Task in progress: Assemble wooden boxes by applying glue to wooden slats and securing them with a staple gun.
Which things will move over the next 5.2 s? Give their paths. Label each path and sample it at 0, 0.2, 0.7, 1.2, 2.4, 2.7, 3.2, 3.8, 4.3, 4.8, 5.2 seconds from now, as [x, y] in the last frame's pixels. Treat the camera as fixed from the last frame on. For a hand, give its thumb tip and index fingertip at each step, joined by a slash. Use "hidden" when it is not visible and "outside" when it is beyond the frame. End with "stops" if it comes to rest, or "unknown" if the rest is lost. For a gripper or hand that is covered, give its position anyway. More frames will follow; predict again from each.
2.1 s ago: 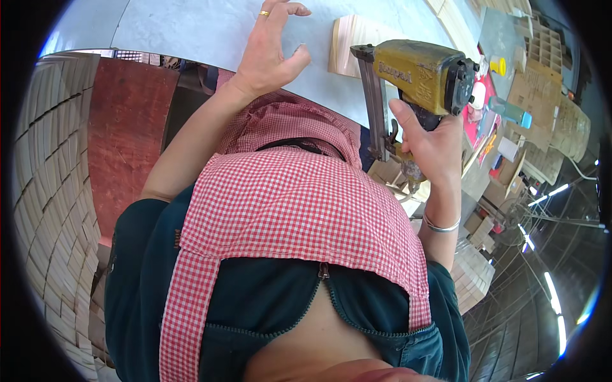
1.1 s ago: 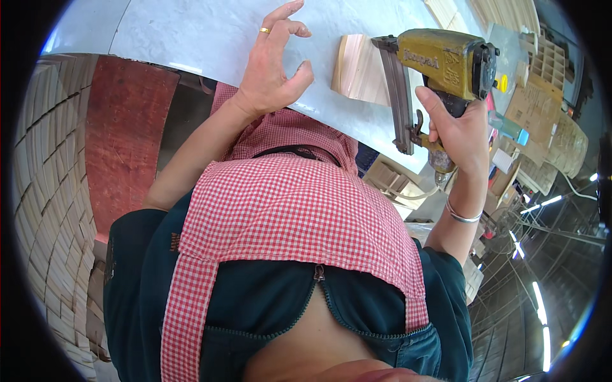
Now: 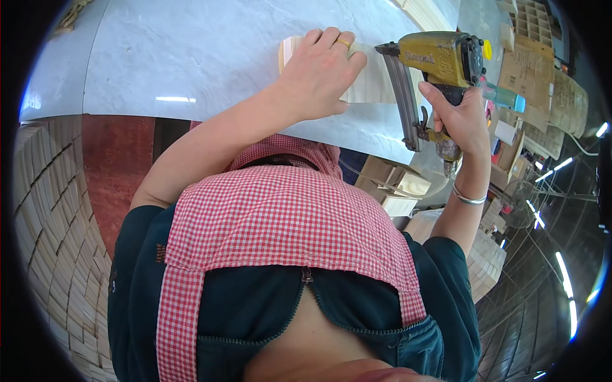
yellow pneumatic staple gun: [440, 73] [439, 72] [468, 135] hidden hidden hidden hidden [442, 148] stops
assembled wooden box: [356, 73] [356, 73] [352, 59] [191, 48] hidden hidden hidden hidden hidden hidden hidden
grooved wooden slat that folds into a frame: hidden hidden hidden outside outside outside outside outside outside outside [359, 6]
left hand: [338, 89]/[351, 61] [338, 90]/[351, 61] [311, 73]/[303, 38] [222, 113]/[210, 105] unknown
right hand: [422, 87]/[428, 92] [422, 88]/[427, 95] [452, 142]/[462, 133] [422, 118]/[439, 103] [113, 117]/[82, 107] unknown

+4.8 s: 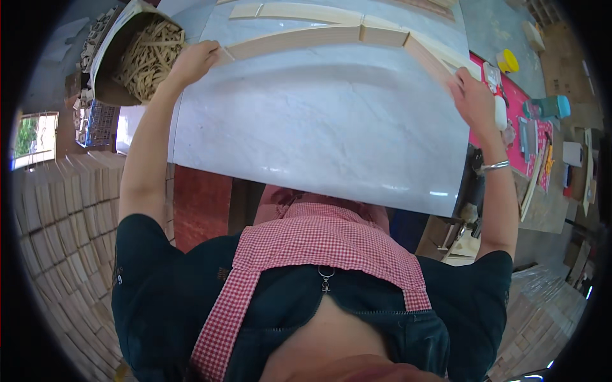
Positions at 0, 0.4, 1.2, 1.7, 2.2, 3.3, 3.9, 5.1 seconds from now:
grooved wooden slat that folds into a frame: [344, 34] [351, 73] [345, 124] [342, 127] [338, 136] [347, 138] [339, 132] [350, 128]
left hand: [214, 59]/[215, 55] [253, 116]/[256, 105] [289, 112]/[292, 98] [292, 157]/[286, 107] [304, 157]/[292, 115] [310, 162]/[304, 118] [301, 161]/[283, 104] [289, 157]/[281, 112]
right hand: [455, 90]/[458, 85] [397, 139]/[396, 128] [332, 153]/[344, 146] [324, 156]/[324, 143] [299, 173]/[281, 162] outside [288, 119]/[293, 119] [420, 144]/[419, 122]

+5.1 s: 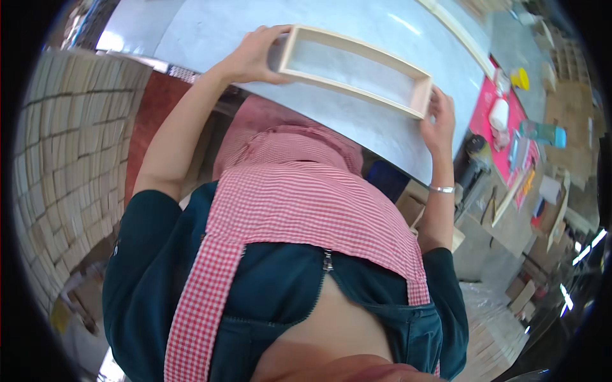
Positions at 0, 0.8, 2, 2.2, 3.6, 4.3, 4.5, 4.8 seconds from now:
grooved wooden slat that folds into a frame: [356, 71] [352, 70] [353, 64] [353, 62] [354, 49] [353, 55] [354, 53] [362, 55]
white glue bottle with red nozzle: [499, 113] [499, 113] [499, 113] [499, 111] [348, 53] [363, 24] [378, 32] [421, 64]
left hand: [285, 77]/[293, 29] [272, 50]/[277, 45] [281, 24]/[283, 34] [254, 34]/[259, 48] [355, 117]/[361, 94] [355, 116]/[359, 94] stops
right hand: [423, 108]/[429, 86] [425, 110]/[435, 97] [447, 84]/[449, 84] [498, 107]/[508, 121] [346, 61]/[375, 40] [358, 29]/[390, 16] [372, 36]/[404, 26] [417, 65]/[446, 63]

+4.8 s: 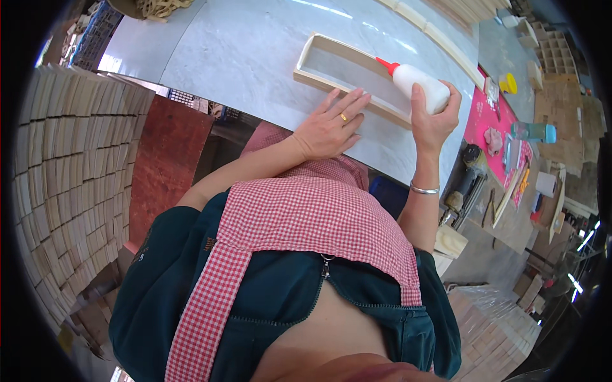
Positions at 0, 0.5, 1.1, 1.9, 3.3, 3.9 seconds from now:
white glue bottle with red nozzle: [419, 87] [455, 121] [454, 153] [360, 92] [484, 130] [490, 125]
left hand: [356, 135]/[360, 117] [355, 134]/[355, 118] [354, 132]/[357, 116] [358, 138]/[358, 120] [345, 136]/[349, 120] [338, 131]/[345, 117]
right hand: [415, 88]/[441, 83] [453, 121]/[474, 122] [453, 154]/[474, 153] [358, 90]/[381, 81] [482, 132]/[493, 141] [501, 179]/[501, 188]

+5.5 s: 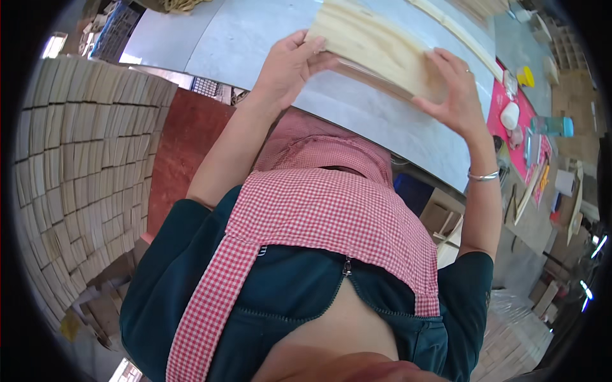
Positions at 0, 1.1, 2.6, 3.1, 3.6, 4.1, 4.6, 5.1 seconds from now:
grooved wooden slat that folds into a frame: [373, 80] [369, 82] [371, 85] [388, 80] [374, 79] [372, 80] [355, 91] [312, 67]
flat wooden panel with a knot: [375, 46] [379, 59] [394, 66] [409, 63] [392, 58] [389, 59] [379, 69] [374, 64]
left hand: [320, 41]/[327, 36] [321, 59]/[317, 53] [306, 58]/[304, 53] [374, 51]/[369, 35] [324, 32]/[314, 27] [317, 38]/[312, 36] [305, 38]/[302, 26] [399, 104]/[410, 83]
right hand: [423, 99]/[428, 57] [420, 95]/[421, 60] [440, 115]/[440, 120] [440, 107]/[440, 111] [447, 68]/[443, 72] [444, 67]/[442, 72] [439, 94]/[436, 97] [425, 124]/[427, 128]

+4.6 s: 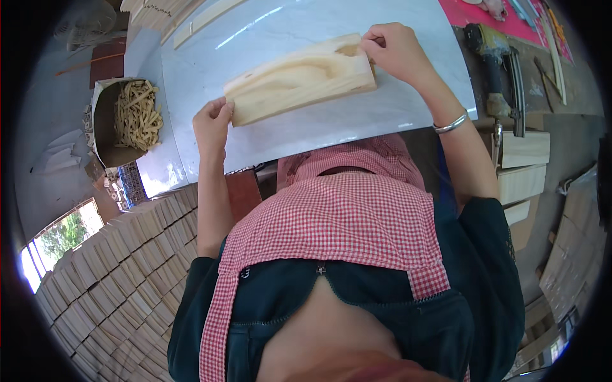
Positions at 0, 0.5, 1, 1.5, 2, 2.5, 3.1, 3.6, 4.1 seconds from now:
yellow pneumatic staple gun: [494, 63] [494, 63] [494, 63] [492, 57] [510, 54] [437, 93] [430, 78] [424, 60] [403, 24]
grooved wooden slat that folds into a frame: [306, 105] [254, 124] [267, 122] [306, 108] [277, 110] [279, 109] [282, 111] [284, 112] [294, 111]
flat wooden panel with a knot: [299, 76] [286, 83] [287, 85] [286, 84] [293, 80] [298, 80] [297, 80] [297, 81] [304, 79]
left hand: [231, 106]/[223, 97] [342, 89]/[330, 66] [347, 89]/[330, 69] [351, 84]/[336, 62] [372, 74]/[355, 45] [369, 85]/[360, 55] unknown
right hand: [370, 44]/[372, 48] [380, 88]/[386, 90] [382, 87]/[387, 92] [489, 76]/[506, 64] [496, 69]/[510, 72] [430, 118]/[446, 121] [418, 105]/[433, 114] [415, 86]/[431, 98] [400, 46]/[425, 60]

